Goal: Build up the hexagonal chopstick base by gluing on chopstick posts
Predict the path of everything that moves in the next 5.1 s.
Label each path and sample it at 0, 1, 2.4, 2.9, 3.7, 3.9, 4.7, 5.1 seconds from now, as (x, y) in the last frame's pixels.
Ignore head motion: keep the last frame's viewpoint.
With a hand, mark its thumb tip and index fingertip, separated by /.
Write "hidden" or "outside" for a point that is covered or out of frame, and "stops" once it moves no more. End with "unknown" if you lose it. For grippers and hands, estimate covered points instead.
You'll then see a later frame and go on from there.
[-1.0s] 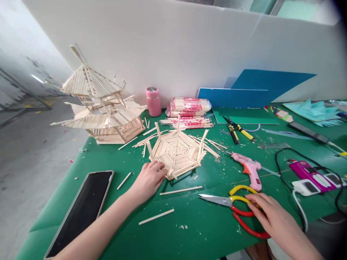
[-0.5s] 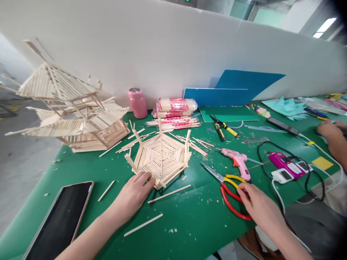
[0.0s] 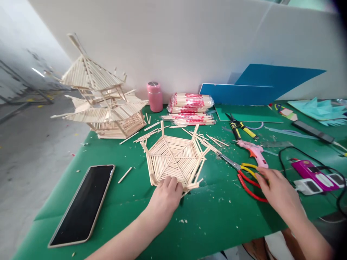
red and yellow handled scissors: (238, 179) (242, 170) stops
longer wooden chopstick piece: (197, 183) (203, 190) (202, 186) (202, 186) (202, 186) (202, 186) (211, 182) (214, 189)
shorter wooden chopstick piece: (155, 218) (155, 218) (155, 218) (155, 218) (155, 218) (155, 218) (159, 217) (172, 214)
left hand: (175, 190)/(178, 192) (182, 184)/(184, 186) (195, 207)/(191, 192) (196, 209)/(190, 195) (177, 233)/(180, 238) outside (153, 224)/(155, 229) (166, 220)/(166, 223)

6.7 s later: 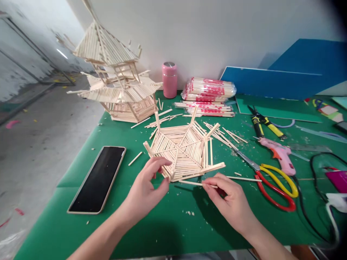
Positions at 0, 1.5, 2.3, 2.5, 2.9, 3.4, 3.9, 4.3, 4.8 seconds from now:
shorter wooden chopstick piece: (197, 184) (191, 172) (188, 172) (186, 174) (186, 173) (186, 170) (185, 167) stops
left hand: (167, 176)/(172, 167) (180, 166)/(180, 173) (171, 181)/(175, 170) (172, 181)/(176, 178) (171, 179)/(178, 180) (170, 185)/(176, 175) (169, 179)/(175, 175) stops
right hand: (207, 187)/(203, 189) (217, 182)/(215, 177) (190, 186)/(188, 169) (190, 185)/(188, 170) (187, 186)/(187, 169) stops

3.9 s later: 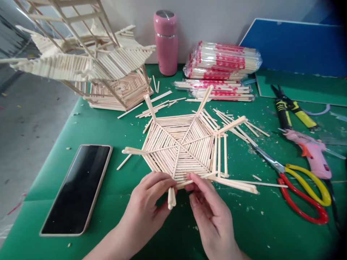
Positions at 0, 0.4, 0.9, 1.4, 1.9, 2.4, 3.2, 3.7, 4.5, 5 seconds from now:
shorter wooden chopstick piece: (193, 181) (194, 181) (194, 181) (195, 182) (194, 183) (188, 188) (189, 188) (190, 187) (187, 184) (187, 184)
left hand: (170, 192)/(179, 187) (172, 191)/(176, 183) (171, 190)/(178, 186) (170, 190)/(178, 185) (172, 191)/(179, 189) (171, 195)/(176, 193) (170, 191)/(176, 194) (169, 192)/(177, 189) (169, 192)/(175, 188) (168, 192)/(174, 188)
right hand: (195, 199)/(192, 176) (197, 203)/(195, 178) (195, 204)/(196, 178) (194, 206)/(195, 179) (194, 209)/(193, 182) (193, 209)/(193, 185) (191, 211)/(191, 184) (191, 210)/(192, 184) (188, 205)/(192, 180) (188, 202)/(188, 180)

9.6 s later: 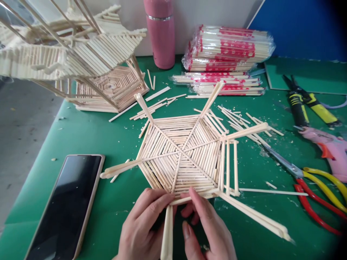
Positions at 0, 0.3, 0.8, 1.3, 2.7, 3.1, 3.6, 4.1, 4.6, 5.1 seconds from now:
shorter wooden chopstick piece: (193, 198) (193, 199) (195, 198) (194, 197) (195, 200) (196, 200) (196, 202) (198, 202) (198, 202) (199, 222)
left hand: (169, 210)/(176, 199) (169, 212)/(176, 201) (171, 210)/(177, 201) (172, 209)/(176, 198) (170, 211)/(175, 199) (170, 212)/(176, 205) (171, 213)/(176, 208) (172, 214)/(178, 210) (172, 214)/(178, 212) (172, 218)/(173, 208)
right hand: (191, 225)/(195, 190) (191, 226)/(193, 193) (192, 225)/(193, 190) (193, 224)/(192, 190) (194, 229)/(195, 194) (194, 227)/(193, 196) (195, 229)/(193, 199) (196, 231)/(194, 201) (195, 230)/(193, 200) outside/(210, 237)

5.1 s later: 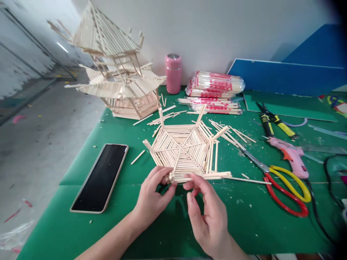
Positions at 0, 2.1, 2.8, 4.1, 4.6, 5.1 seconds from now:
red and yellow handled scissors: (267, 170) (275, 227) (245, 230) hidden (244, 243) hidden
shorter wooden chopstick piece: (189, 179) (217, 214) (210, 215) (220, 248) (218, 229) (221, 233)
left hand: (172, 182)/(174, 174) (221, 217)/(226, 226) (216, 224)/(223, 229) (219, 256)/outside (217, 243)/(227, 256) (224, 238)/(233, 256)
right hand: (193, 200)/(192, 176) (284, 258)/(272, 216) outside/(251, 216) unknown

